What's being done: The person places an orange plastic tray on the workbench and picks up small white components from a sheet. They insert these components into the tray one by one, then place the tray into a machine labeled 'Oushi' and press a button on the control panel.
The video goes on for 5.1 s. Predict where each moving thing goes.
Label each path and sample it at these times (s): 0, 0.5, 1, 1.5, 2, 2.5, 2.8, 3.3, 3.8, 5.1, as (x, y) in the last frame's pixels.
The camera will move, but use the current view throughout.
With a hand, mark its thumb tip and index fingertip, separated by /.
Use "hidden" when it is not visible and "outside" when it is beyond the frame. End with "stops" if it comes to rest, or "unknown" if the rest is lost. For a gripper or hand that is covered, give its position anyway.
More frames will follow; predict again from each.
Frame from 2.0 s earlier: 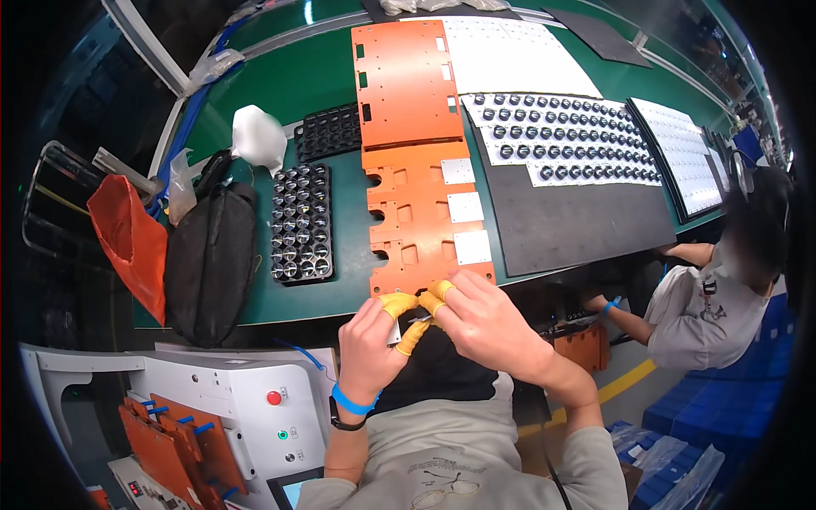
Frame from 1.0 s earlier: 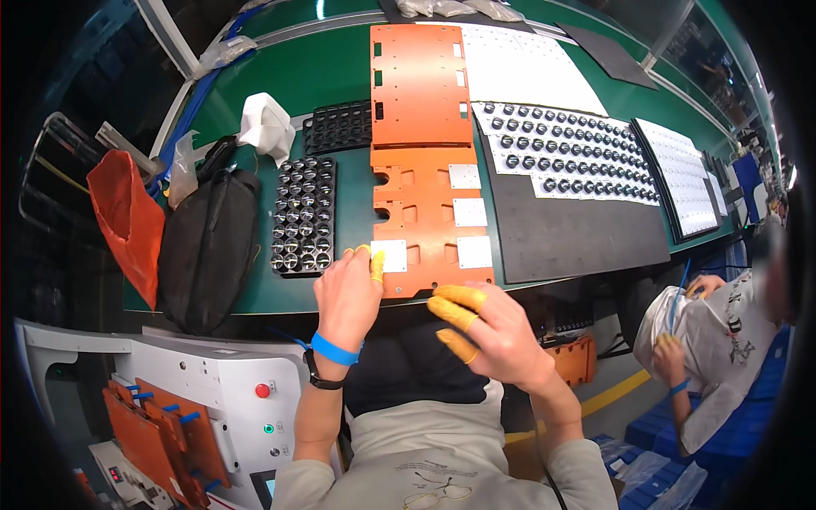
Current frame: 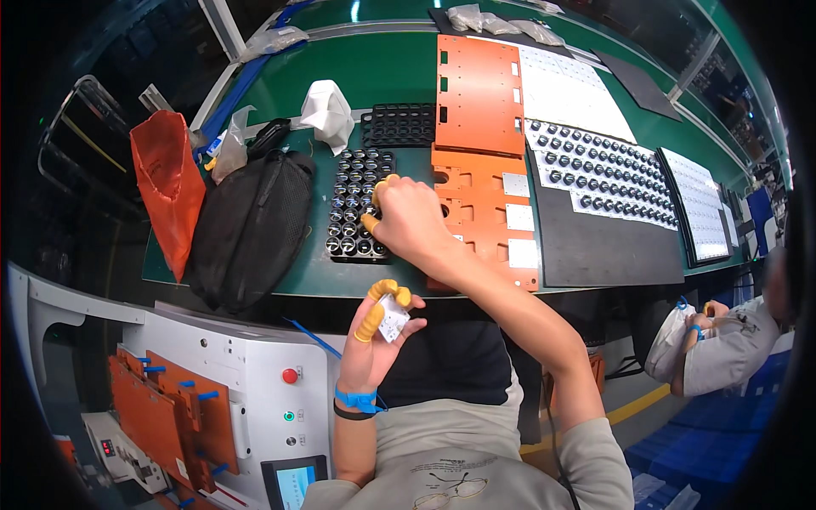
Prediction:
small white square plate: (391, 317) (402, 312) (421, 313) (436, 317) (444, 318) (465, 324) (484, 301) (480, 306) (434, 213) hidden
small white square plate: hidden hidden hidden hidden hidden (450, 343) (436, 309) hidden hidden hidden
round black lens component: (375, 210) (417, 300) (427, 311) (445, 315) (451, 313) (457, 313) (484, 295) (478, 299) hidden hidden
left hand: (376, 297)/(392, 283) (377, 287)/(421, 283) (402, 299)/(434, 289) (425, 307)/(444, 291) (437, 311)/(447, 295) (434, 305)/(466, 288) (459, 302)/(462, 283) (479, 310)/(468, 285) (423, 206)/(406, 206) (389, 280)/(404, 270)
right hand: (370, 219)/(384, 207) (423, 317)/(420, 286) (432, 331)/(436, 294) (448, 336)/(452, 305) (459, 331)/(463, 304) (463, 329)/(465, 289) (484, 310)/(493, 285) (484, 314)/(492, 292) (502, 293)/(508, 277) (384, 201)/(391, 189)

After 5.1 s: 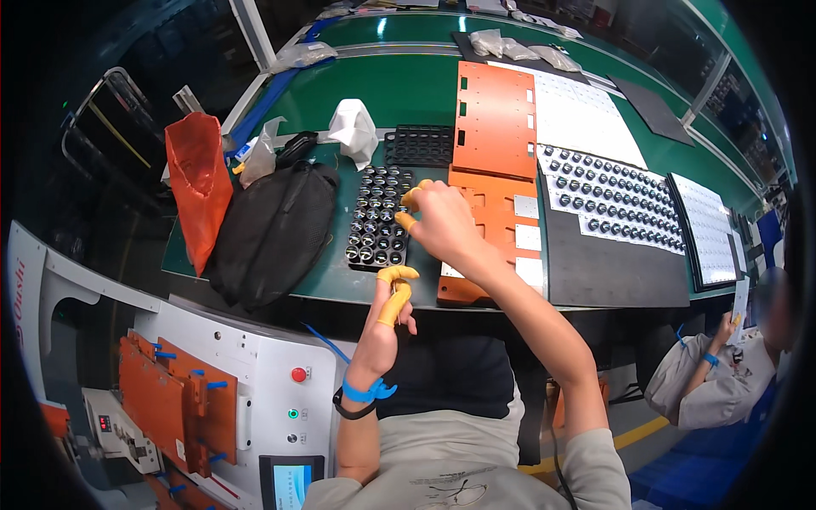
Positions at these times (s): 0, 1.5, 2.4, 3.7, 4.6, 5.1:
small white square plate: hidden (400, 303) (483, 277) (458, 196) stops
round black lens component: (407, 209) (413, 304) hidden hidden hidden hidden
left hand: (403, 287)/(417, 280) (431, 334)/(392, 280) (460, 302)/(447, 263) (443, 194)/(427, 199) (437, 229)/(422, 229) (438, 231)/(424, 238)
right hand: (403, 216)/(409, 205) (425, 312)/(436, 296) (473, 290)/(488, 273) (479, 298)/(490, 281) (481, 294)/(490, 278) (486, 298)/(492, 281)

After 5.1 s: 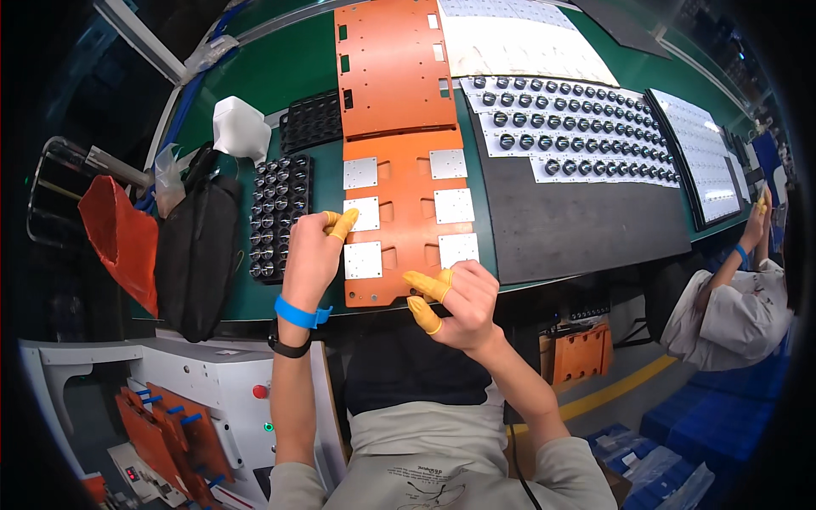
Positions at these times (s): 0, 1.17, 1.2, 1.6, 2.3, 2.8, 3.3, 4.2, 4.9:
orange hinged tray: (405, 198) (405, 198) (405, 198) (412, 191) (411, 211) (412, 207) (420, 194) (211, 295) outside
left hand: (350, 217)/(340, 226) (354, 218)/(343, 232) (355, 218)/(344, 231) (357, 211)/(344, 226) (339, 272)/(333, 275) (385, 310)/(355, 283) (406, 282)/(378, 271) (199, 417)/(198, 360) outside
right hand: (410, 295)/(412, 274) (416, 293)/(416, 269) (419, 283)/(419, 257) (425, 65)/(457, 54) (473, 274)/(449, 251) (469, 251)/(495, 200) (497, 204)/(484, 193) (326, 463)/(294, 327) (342, 232)/(351, 175)

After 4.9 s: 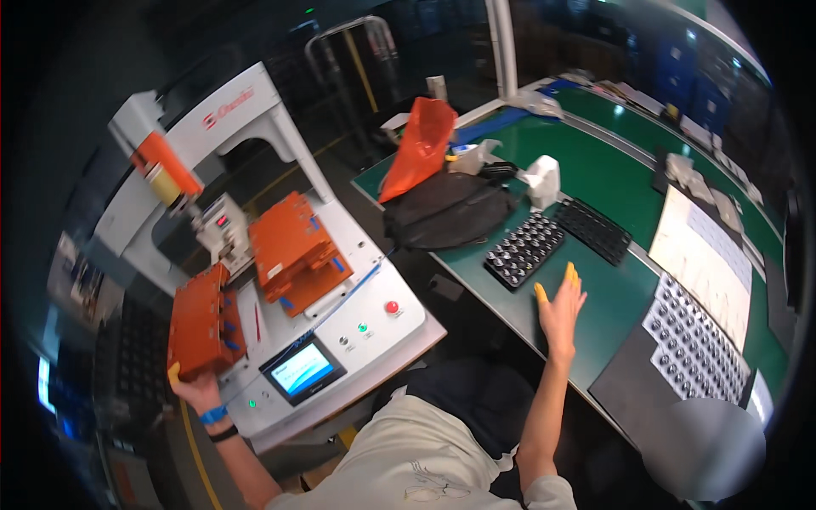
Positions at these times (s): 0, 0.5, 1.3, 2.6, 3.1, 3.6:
left hand: (173, 362)/(175, 346) (164, 352)/(166, 342) (166, 337)/(177, 326) (276, 399)/(262, 402) (266, 402)/(259, 409) (304, 336)/(299, 326)
right hand: (539, 288)/(572, 266) (541, 315)/(564, 287) (551, 320)/(569, 295) (546, 334)/(563, 305) (544, 337)/(560, 310) (544, 335)/(560, 311)

